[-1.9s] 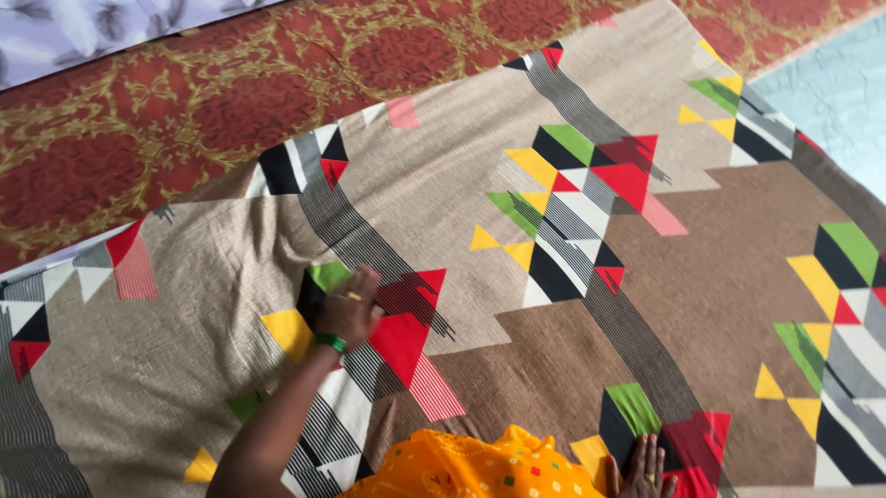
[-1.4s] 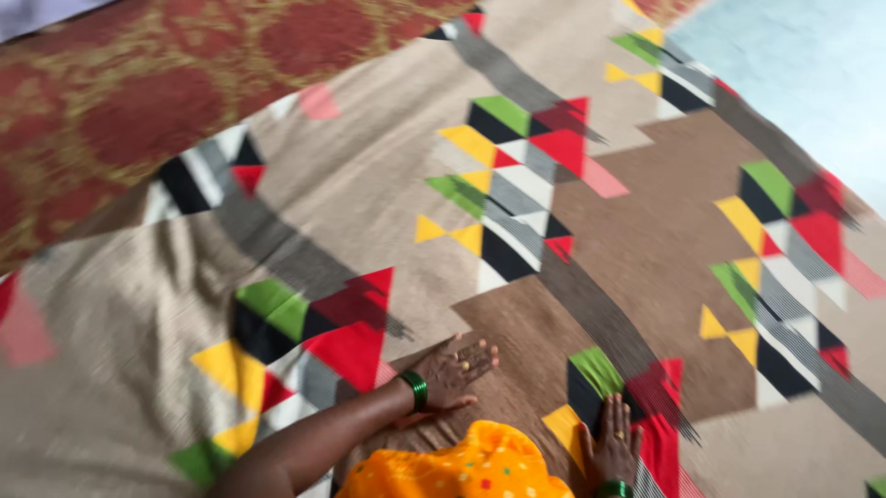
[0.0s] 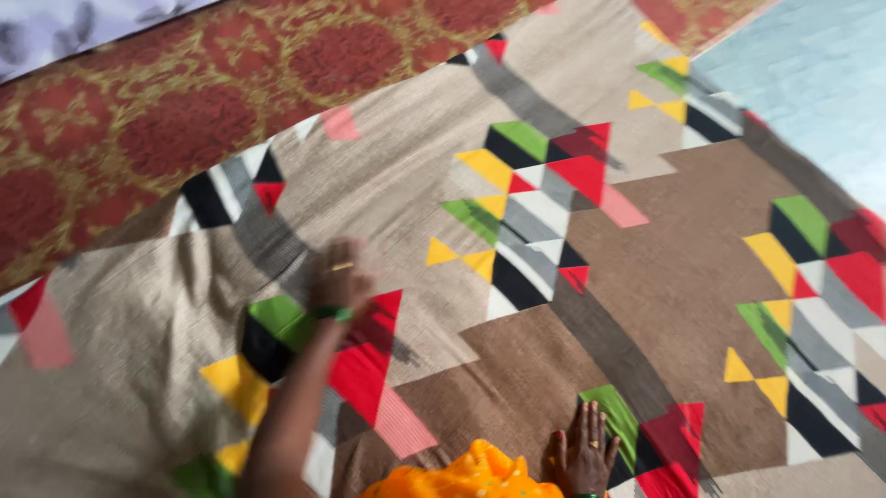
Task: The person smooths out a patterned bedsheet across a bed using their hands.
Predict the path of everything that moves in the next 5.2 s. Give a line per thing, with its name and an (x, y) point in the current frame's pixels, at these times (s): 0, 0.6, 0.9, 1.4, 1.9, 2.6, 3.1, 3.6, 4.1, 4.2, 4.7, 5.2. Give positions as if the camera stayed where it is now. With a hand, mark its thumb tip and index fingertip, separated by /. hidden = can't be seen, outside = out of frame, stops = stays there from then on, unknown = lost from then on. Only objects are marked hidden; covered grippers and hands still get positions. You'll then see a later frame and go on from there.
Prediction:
geometric patterned bedsheet: (512, 311) (528, 333) (491, 310) (529, 347) (572, 374) (572, 388) (610, 381) (649, 391) (641, 411) (641, 415) (650, 450) (690, 494)
left hand: (372, 274)/(354, 239) (535, 370)/(549, 336) (530, 373)/(543, 339) (531, 370)/(544, 335) (529, 372)/(547, 340) (527, 373)/(546, 341) (527, 373)/(547, 341) (524, 374)/(545, 343) (522, 374)/(545, 345) (524, 372)/(546, 342) (535, 378)/(559, 349) (602, 432)/(629, 402)
right hand: (558, 428)/(586, 399) (516, 416)/(539, 380) (610, 440)/(658, 428) (685, 486)/(718, 495) (582, 369)/(621, 353) outside (720, 470)/(767, 482) (706, 388)/(750, 390) outside outside outside outside

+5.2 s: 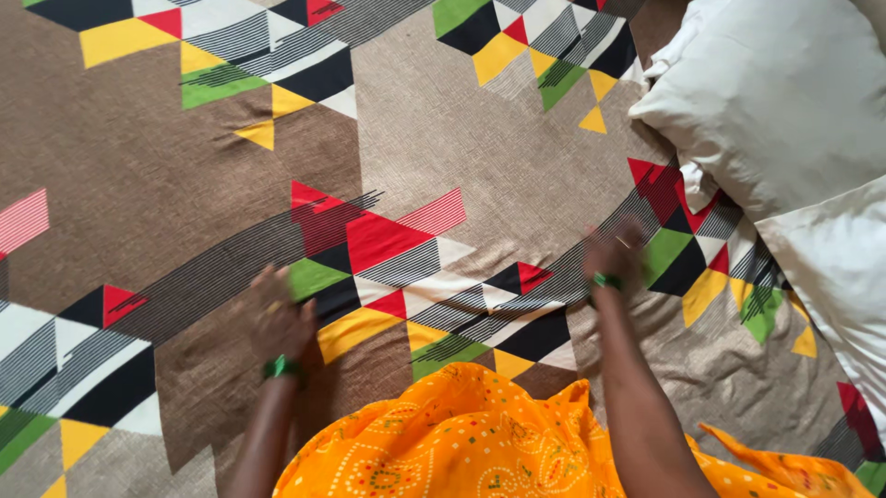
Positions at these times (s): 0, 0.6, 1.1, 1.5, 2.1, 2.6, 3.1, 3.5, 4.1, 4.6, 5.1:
geometric patterned bedsheet: (374, 228) (403, 222) (421, 221) (424, 229) (433, 245) (409, 252) (347, 280) (341, 311) (366, 327) (394, 381) (413, 381)
left hand: (309, 303)/(278, 271) (337, 275)/(314, 241) (335, 273)/(314, 238) (335, 274)/(316, 238) (336, 273)/(315, 238) (332, 274)/(312, 240) (485, 303)/(477, 299) (396, 292)/(365, 257) (307, 389)/(255, 388) (498, 348)/(460, 311) (462, 365)/(427, 344)
right hand: (586, 225)/(628, 214) (488, 136)/(515, 105) (618, 201)/(659, 190) (675, 288)/(719, 299) (386, 360)/(387, 297) (572, 284)/(603, 260) (466, 248)/(477, 212) (483, 256)/(493, 217) (488, 257)/(487, 212) (525, 281)/(513, 244) (507, 363)/(486, 324)

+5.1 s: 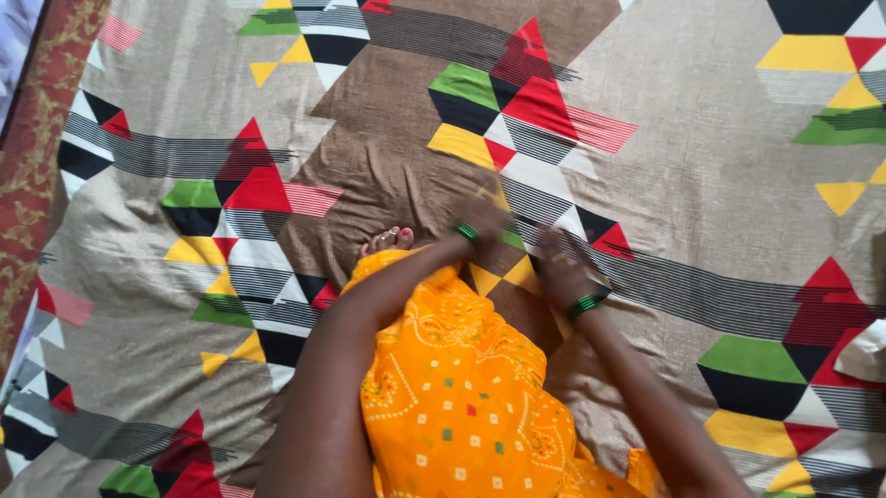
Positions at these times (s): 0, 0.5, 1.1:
geometric patterned bedsheet: (457, 208) (478, 219) (430, 210)
left hand: (495, 237)/(490, 202) (469, 198)/(447, 157) (468, 258)/(470, 217)
right hand: (523, 271)/(541, 230) (517, 307)/(494, 282) (524, 255)/(547, 219)

